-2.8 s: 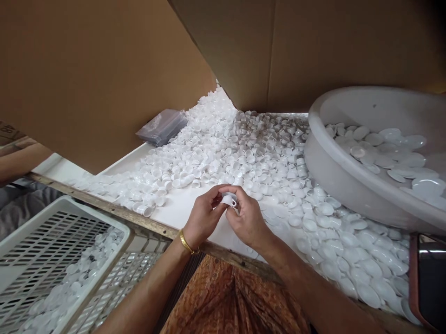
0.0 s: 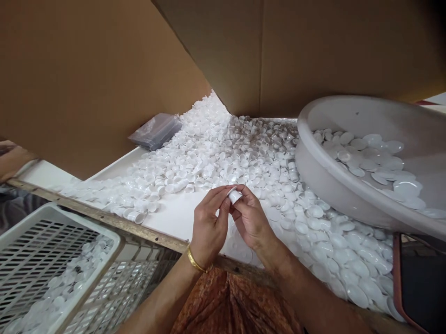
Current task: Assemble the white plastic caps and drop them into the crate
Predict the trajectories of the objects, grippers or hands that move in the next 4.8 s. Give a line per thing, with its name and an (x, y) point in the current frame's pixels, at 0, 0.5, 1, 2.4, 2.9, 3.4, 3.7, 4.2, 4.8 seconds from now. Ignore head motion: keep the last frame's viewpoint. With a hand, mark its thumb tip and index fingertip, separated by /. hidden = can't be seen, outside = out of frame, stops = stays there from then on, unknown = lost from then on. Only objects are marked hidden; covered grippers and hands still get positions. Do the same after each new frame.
white plastic cap: (235, 196) (207, 209) hidden hidden hidden hidden hidden hidden hidden
white plastic cap: hidden hidden hidden (213, 205) (220, 202) (223, 198) (219, 197) (216, 201) (221, 194)
left hand: (229, 200)/(238, 188) (212, 212)/(212, 207) (96, 233)/(96, 232) (214, 208)/(213, 203) (221, 211)/(227, 208) (222, 200)/(222, 195) (220, 201)/(224, 199) (215, 203)/(221, 198) (221, 197)/(225, 193)
right hand: (229, 195)/(232, 191) (210, 214)/(206, 205) (230, 222)/(230, 216) (216, 212)/(216, 206) (223, 202)/(223, 190) (222, 200)/(224, 186) (222, 205)/(218, 187) (223, 206)/(215, 193) (228, 199)/(220, 185)

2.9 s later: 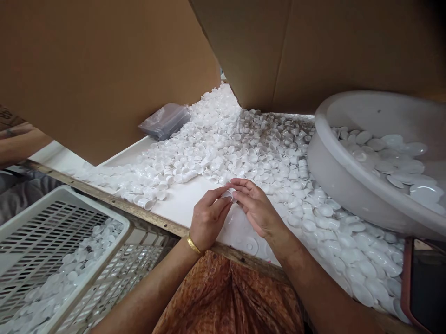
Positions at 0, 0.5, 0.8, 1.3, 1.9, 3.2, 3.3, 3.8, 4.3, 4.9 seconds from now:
white plastic cap: (229, 194) (233, 190) (230, 189) (227, 192) (231, 186) (236, 184) (235, 184) (220, 199) hidden hidden
left hand: (231, 203)/(236, 201) (232, 192)/(232, 187) (230, 192)/(233, 191) (225, 194)/(231, 190) (231, 189)/(236, 185) (236, 197)/(233, 176) (236, 196)/(233, 176) (220, 189)/(222, 190) (88, 230)/(84, 236) (174, 194)/(176, 200)
right hand: (234, 193)/(233, 182) (233, 191)/(235, 178) (233, 197)/(229, 179) (233, 198)/(226, 184) (240, 191)/(232, 176) (242, 182)/(236, 179) (242, 182)/(237, 180) (229, 193)/(227, 187) (238, 218)/(234, 215) (221, 209)/(225, 209)

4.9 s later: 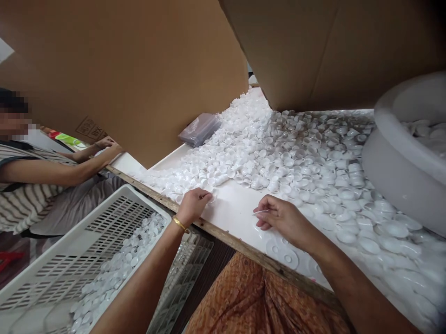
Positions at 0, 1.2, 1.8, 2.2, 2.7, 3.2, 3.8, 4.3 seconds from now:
white plastic cap: (212, 198) (261, 198) (263, 195) (261, 198) (266, 198) (210, 195) hidden hidden
left hand: (209, 194)/(211, 200) (255, 195)/(256, 195) (259, 198)/(256, 188) (261, 199)/(266, 197) (267, 199)/(270, 197) (207, 199)/(208, 192) (220, 198)/(223, 193) (251, 196)/(252, 197)
right hand: (256, 212)/(260, 213) (266, 201)/(261, 191) (263, 201)/(259, 187) (268, 208)/(260, 190) (273, 203)/(265, 193) (271, 205)/(265, 187) (263, 213)/(255, 208) (266, 199)/(263, 194)

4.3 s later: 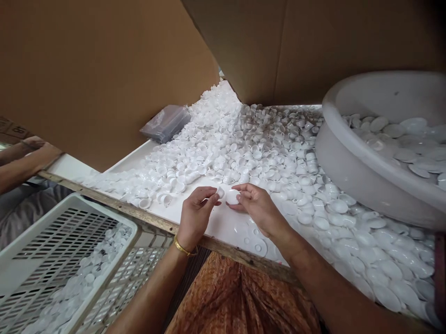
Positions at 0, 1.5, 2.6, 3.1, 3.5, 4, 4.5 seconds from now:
white plastic cap: (220, 193) (230, 195) (230, 197) hidden hidden hidden hidden
white plastic disc: hidden hidden hidden (243, 225) (241, 211) (242, 199) (242, 192)
left hand: (221, 194)/(223, 195) (230, 198)/(230, 192) (228, 197)/(229, 194) unknown
right hand: (236, 195)/(233, 191) (235, 205)/(223, 182) (233, 204)/(229, 193) (244, 232)/(244, 220) (241, 211)/(241, 209) (242, 197)/(242, 201) (246, 195)/(242, 182)

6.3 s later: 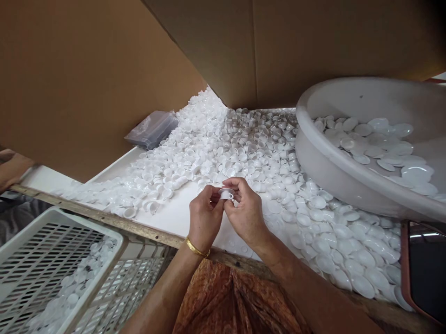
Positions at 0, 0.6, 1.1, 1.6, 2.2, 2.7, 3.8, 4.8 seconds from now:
white plastic cap: (226, 195) (222, 195) (212, 201) (219, 198) (217, 205) hidden hidden hidden
left hand: (222, 198)/(225, 194) (221, 199)/(223, 194) (213, 205)/(211, 196) (217, 207)/(217, 197) (214, 210)/(214, 203) (96, 238)/(99, 235) (218, 205)/(220, 204) (216, 200)/(219, 202)
right hand: (231, 201)/(223, 184) (226, 202)/(222, 180) (221, 206)/(210, 195) (224, 200)/(214, 193) (222, 207)/(214, 196) (227, 204)/(226, 199) (219, 207)/(214, 187) (225, 205)/(213, 191)

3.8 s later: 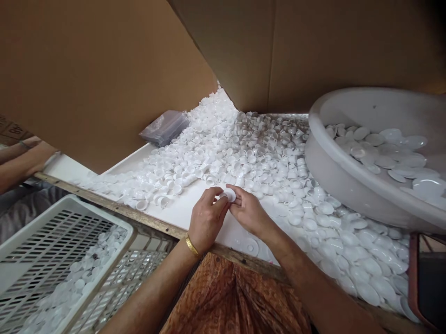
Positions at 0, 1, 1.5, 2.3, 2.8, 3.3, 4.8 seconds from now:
white plastic cap: hidden hidden hidden hidden (208, 192) (221, 196) (230, 195)
translucent plastic disc: hidden hidden hidden (242, 227) (232, 200) (228, 198) hidden
left hand: (228, 202)/(229, 201) (226, 198)/(229, 199) (220, 197)/(221, 198) (200, 192)/(203, 185) (207, 190)/(209, 194) (219, 196)/(221, 196) (231, 195)/(235, 191)
right hand: (228, 204)/(224, 185) (234, 203)/(223, 188) (231, 203)/(228, 178) (244, 224)/(244, 220) (236, 197)/(236, 201) (229, 195)/(234, 197) (235, 200)/(230, 190)

